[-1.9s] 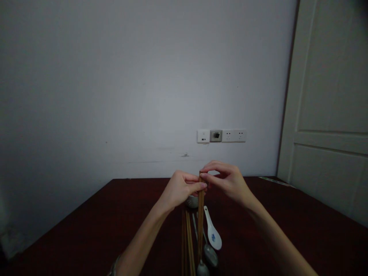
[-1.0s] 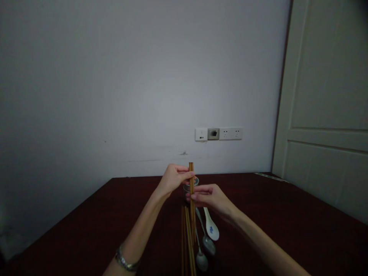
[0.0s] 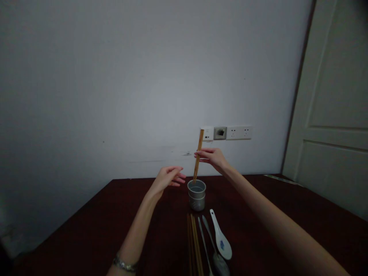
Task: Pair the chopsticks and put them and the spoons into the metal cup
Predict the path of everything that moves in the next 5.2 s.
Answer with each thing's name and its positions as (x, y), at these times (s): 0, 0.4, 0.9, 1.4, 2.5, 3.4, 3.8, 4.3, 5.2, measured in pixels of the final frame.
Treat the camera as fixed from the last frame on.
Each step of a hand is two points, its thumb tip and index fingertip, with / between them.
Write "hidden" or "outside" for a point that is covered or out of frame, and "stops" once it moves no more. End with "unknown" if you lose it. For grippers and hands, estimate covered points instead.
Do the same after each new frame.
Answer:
light brown wooden chopstick pair: (198, 156) (193, 168) (192, 178) (193, 179) (191, 180) (201, 187) stops
reddish brown wooden chopstick pair: (190, 249) (190, 249) (190, 249) (190, 249) (190, 249) (190, 249) (190, 249) (188, 257) (185, 255)
left hand: (182, 168)/(184, 170) (182, 170)/(184, 173) (185, 174)/(187, 175) (186, 176)/(188, 177) (185, 176)/(188, 178) (195, 207)/(195, 210) (191, 237)/(187, 243) (193, 239)/(188, 246) (194, 239)/(191, 240)
right hand: (198, 153)/(196, 154) (193, 163)/(193, 163) (192, 174)/(192, 175) (193, 175)/(192, 175) (194, 179)/(193, 179) (236, 215)/(231, 208) stops

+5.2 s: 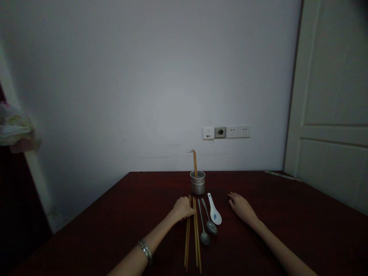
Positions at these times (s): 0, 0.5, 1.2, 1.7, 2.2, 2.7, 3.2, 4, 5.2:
reddish brown wooden chopstick pair: (188, 231) (186, 222) (202, 189) (203, 193) stops
left hand: (193, 212)/(191, 213) (191, 203)/(189, 207) (203, 169)/(202, 175) (204, 174)/(204, 178) (208, 176)/(203, 180) (207, 175)/(205, 181) (206, 176)/(204, 183) (206, 177)/(203, 185) (206, 178)/(202, 186)
right hand: (231, 200)/(228, 195) (231, 197)/(228, 193) (205, 158)/(202, 155) (202, 162)/(200, 163) stops

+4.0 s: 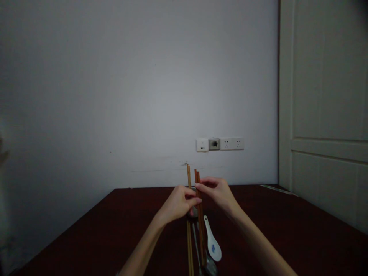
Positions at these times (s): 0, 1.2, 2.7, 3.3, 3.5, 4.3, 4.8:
left hand: (202, 200)/(199, 210) (202, 202)/(197, 211) (204, 205)/(203, 213) (205, 207)/(204, 213) stops
right hand: (197, 185)/(196, 186) (197, 184)/(197, 182) (200, 185)/(197, 173) (199, 185)/(196, 174) (198, 185)/(196, 172) (199, 186)/(199, 175) (200, 187)/(199, 177)

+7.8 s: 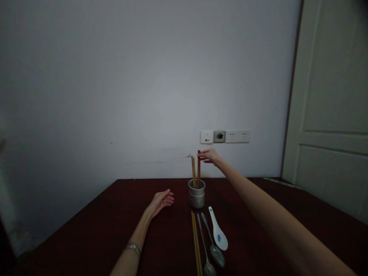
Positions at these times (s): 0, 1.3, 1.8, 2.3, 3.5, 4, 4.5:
right hand: (197, 156)/(199, 155) (194, 161)/(196, 160) (193, 162)/(194, 161) (193, 166)/(195, 164) (196, 168)/(195, 166) (196, 169)/(195, 166) (210, 170)/(208, 169)

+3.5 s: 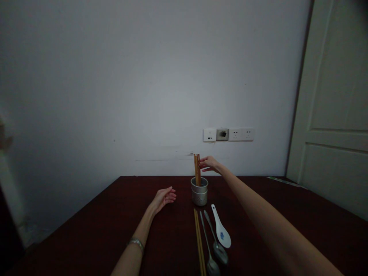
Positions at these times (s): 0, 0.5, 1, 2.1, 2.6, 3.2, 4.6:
yellowish bamboo chopstick pair: (200, 244) (200, 244) (200, 244) (200, 244) (200, 244) (200, 253) (199, 241)
left hand: (172, 187)/(174, 192) (172, 187)/(174, 192) (172, 188)/(175, 192) (172, 189)/(174, 192) (184, 201)/(184, 206) (199, 220)/(193, 227) (200, 208)/(197, 210)
right hand: (198, 166)/(197, 164) (198, 166)/(198, 164) (213, 168)/(210, 167) (241, 195)/(240, 193) stops

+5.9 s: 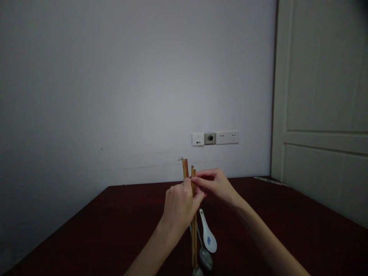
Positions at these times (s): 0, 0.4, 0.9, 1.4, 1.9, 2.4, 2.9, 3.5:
left hand: (195, 188)/(192, 189) (200, 189)/(196, 191) (201, 197)/(202, 199) (200, 196)/(203, 199) (200, 197)/(202, 200) stops

